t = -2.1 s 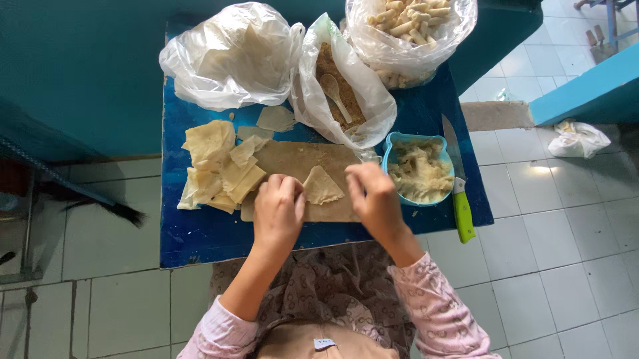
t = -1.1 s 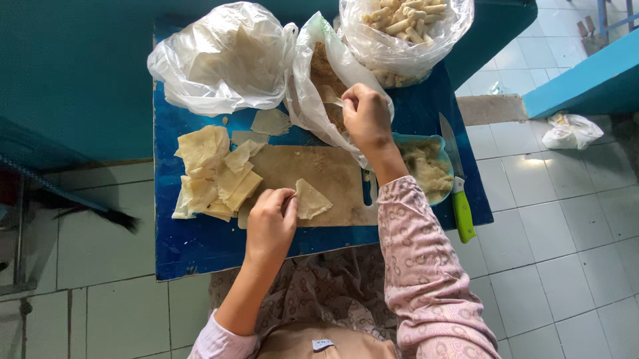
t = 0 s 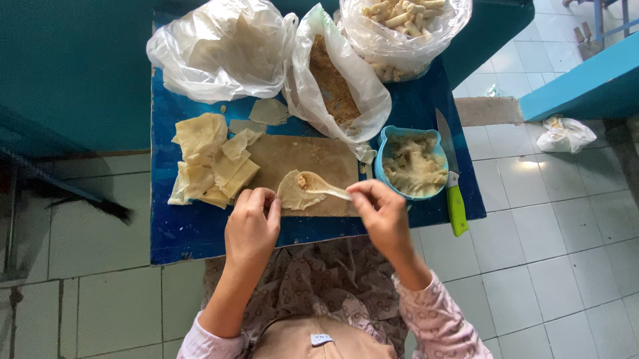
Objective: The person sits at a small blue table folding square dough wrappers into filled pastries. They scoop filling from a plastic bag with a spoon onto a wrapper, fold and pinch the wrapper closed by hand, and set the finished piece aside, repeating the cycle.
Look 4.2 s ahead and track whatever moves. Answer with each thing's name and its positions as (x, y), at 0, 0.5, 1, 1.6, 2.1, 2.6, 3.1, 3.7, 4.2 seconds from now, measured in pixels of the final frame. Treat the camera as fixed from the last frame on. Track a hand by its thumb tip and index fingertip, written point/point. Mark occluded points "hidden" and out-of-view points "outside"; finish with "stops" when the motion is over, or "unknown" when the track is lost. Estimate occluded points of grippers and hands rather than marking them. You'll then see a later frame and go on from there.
white plastic spoon: (321, 186) (306, 200) (338, 145) (330, 88) stops
dough wrapper: (298, 192) (295, 190) (294, 190) (293, 185) (282, 183) (289, 182) (291, 179) (290, 194) (289, 191)
left hand: (277, 200)/(271, 200) (278, 197)/(277, 193) (287, 199)/(286, 197) (290, 201)/(287, 197) (290, 201)/(283, 186) (291, 215)/(292, 197) (292, 195)/(288, 190) (286, 205)/(282, 203) (278, 212)/(283, 197)
right hand: (353, 193)/(349, 191) (336, 239)/(323, 221) (373, 164)/(368, 159) (313, 194)/(320, 194) (302, 196)/(303, 190) (305, 200)/(307, 196) (303, 194)/(306, 190) (304, 202)/(306, 201) (301, 204)/(301, 197)

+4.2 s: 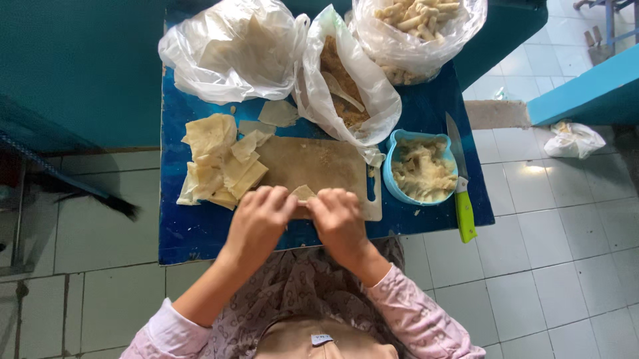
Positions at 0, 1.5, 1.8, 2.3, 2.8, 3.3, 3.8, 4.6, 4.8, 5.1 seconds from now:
dough wrapper: (303, 196) (307, 181) (310, 180) (356, 90) hidden hidden hidden hidden hidden hidden
small stack of dough wrappers: hidden hidden hidden hidden (239, 170) (248, 169) (286, 198) (288, 214) (291, 215) (288, 231)
left hand: (286, 215)/(292, 199) (226, 191)/(221, 154) (232, 187)/(215, 154) (234, 185)/(214, 155) (211, 187)/(209, 170) (216, 183)/(211, 174) (245, 179)/(285, 166) (279, 197)/(292, 188) (283, 199)/(298, 187) (289, 209)/(298, 200)
right hand: (310, 208)/(310, 200) (306, 199)/(311, 164) (314, 186)/(314, 176) (366, 104)/(368, 98) (285, 145)/(287, 144) (267, 159)/(266, 155) (308, 215)/(289, 199) (296, 232)/(289, 194) (299, 219)/(301, 208) (357, 193)/(355, 190)

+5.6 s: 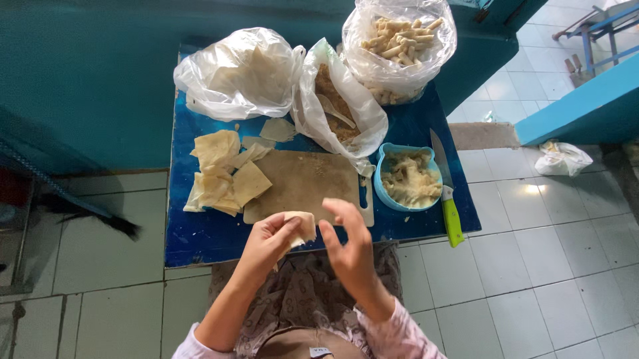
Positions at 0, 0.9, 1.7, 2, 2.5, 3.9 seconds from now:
small stack of dough wrappers: (298, 227) (266, 200) (284, 207) (290, 213) (288, 214) (254, 223)
left hand: (297, 222)/(307, 220) (251, 180)/(261, 169) (260, 201)/(275, 176) (280, 207)/(280, 182) (276, 208)/(282, 189) (236, 213)/(242, 207)
right hand: (323, 225)/(325, 208) (310, 172)/(315, 168) (285, 217)/(284, 214) (297, 208)/(294, 210) (306, 207)/(303, 208) (325, 209)/(317, 201)

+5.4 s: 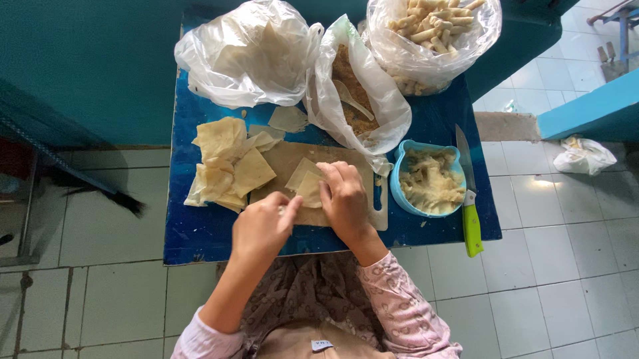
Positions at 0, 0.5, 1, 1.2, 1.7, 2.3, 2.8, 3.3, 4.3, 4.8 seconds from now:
small stack of dough wrappers: (281, 209) (290, 217) (282, 214) (259, 211) (234, 224) (245, 223) (254, 215) (271, 239) hidden hidden
dough wrapper: hidden hidden (310, 208) (323, 194) (244, 183) hidden hidden hidden hidden hidden
left hand: (298, 200)/(286, 208) (261, 208)/(282, 182) (267, 211)/(272, 187) (240, 207)/(243, 181) (216, 217)/(216, 188) (213, 222)/(211, 182) (245, 228)/(221, 179) (260, 219)/(271, 200) (306, 205)/(295, 206) (276, 220)/(269, 179)
right hand: (323, 183)/(320, 162) (294, 226)/(303, 214) (320, 201)/(318, 197) (333, 189)/(334, 186) (258, 187)/(251, 173) (235, 193)/(233, 163) (258, 237)/(262, 223) (315, 207)/(314, 203) (323, 191)/(328, 185) (302, 222)/(299, 216)

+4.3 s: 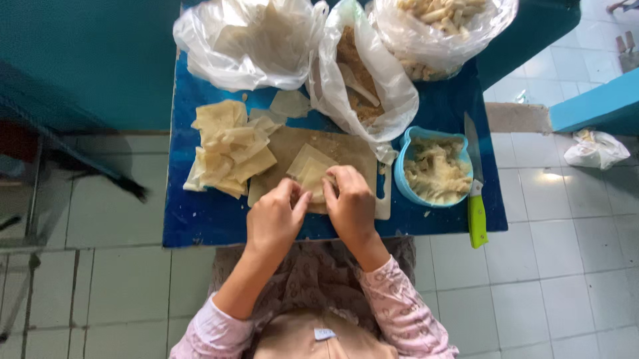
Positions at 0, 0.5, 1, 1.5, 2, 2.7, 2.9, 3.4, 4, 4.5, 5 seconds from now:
dough wrapper: hidden (284, 206) (313, 206) (319, 192) (319, 192) (319, 192) (319, 192) (319, 192) (319, 192) hidden hidden
small stack of dough wrappers: hidden hidden (236, 147) (236, 147) (239, 157) (241, 164) (252, 180) (213, 150) (233, 157) stops
dough wrapper: hidden hidden hidden hidden hidden hidden hidden (320, 162) (312, 223) (319, 197) (309, 198)
left hand: (307, 193)/(296, 194) (275, 206)/(269, 164) (307, 207)/(297, 174) (230, 182)/(218, 157) (235, 144)/(235, 136) (225, 159)/(250, 153) (230, 170)/(250, 157) (233, 161)/(223, 146) (306, 206)/(315, 196) (313, 194)/(308, 174) (298, 200)/(295, 191)
right hand: (324, 178)/(329, 172) (302, 209)/(299, 203) (322, 203)/(322, 194) (270, 179)/(268, 175) (251, 175)/(253, 168) (249, 189)/(249, 182) (271, 203)/(269, 197) (339, 155)/(340, 148) (323, 213)/(319, 202) (333, 190)/(334, 190) (333, 182)/(337, 179)

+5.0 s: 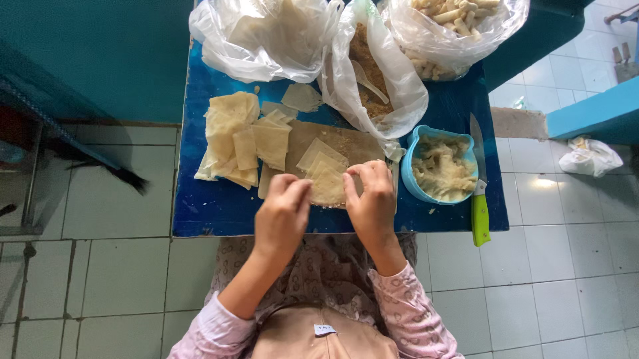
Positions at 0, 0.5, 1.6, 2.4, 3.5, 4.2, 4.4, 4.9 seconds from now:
dough wrapper: hidden hidden (316, 130) (331, 196) stops
left hand: (309, 192)/(307, 183) (243, 173)/(241, 165) (260, 152)/(256, 141) (330, 203)/(324, 178) (319, 203)/(319, 191) (318, 211)/(321, 191) (318, 210)/(321, 192) (322, 208)/(323, 189)
right hand: (344, 176)/(348, 172) (270, 145)/(272, 146) (336, 127)/(333, 123) (348, 197)/(349, 197) (432, 204)/(437, 193) (362, 199)/(331, 181) (364, 190)/(345, 171) (363, 187)/(323, 178)

